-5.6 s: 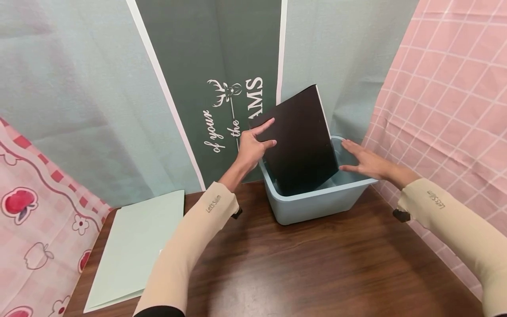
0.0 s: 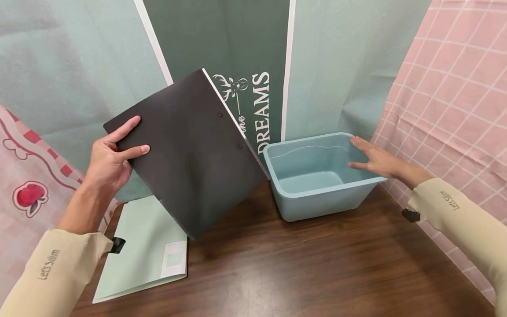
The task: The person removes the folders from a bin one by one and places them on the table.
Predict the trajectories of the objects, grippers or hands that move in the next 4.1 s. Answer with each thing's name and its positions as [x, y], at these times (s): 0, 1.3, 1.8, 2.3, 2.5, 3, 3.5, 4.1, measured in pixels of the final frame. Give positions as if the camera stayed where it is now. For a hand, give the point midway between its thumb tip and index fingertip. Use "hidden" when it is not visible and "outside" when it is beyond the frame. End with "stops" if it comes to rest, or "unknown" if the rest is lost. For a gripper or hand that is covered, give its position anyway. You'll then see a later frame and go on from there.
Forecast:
black folder: [190, 151] [211, 186] [217, 195] [223, 204] [228, 210] [232, 218] [235, 222] [234, 222]
left hand: [144, 130] [180, 156] [190, 164] [200, 172] [204, 176] [209, 183] [213, 188] [212, 191]

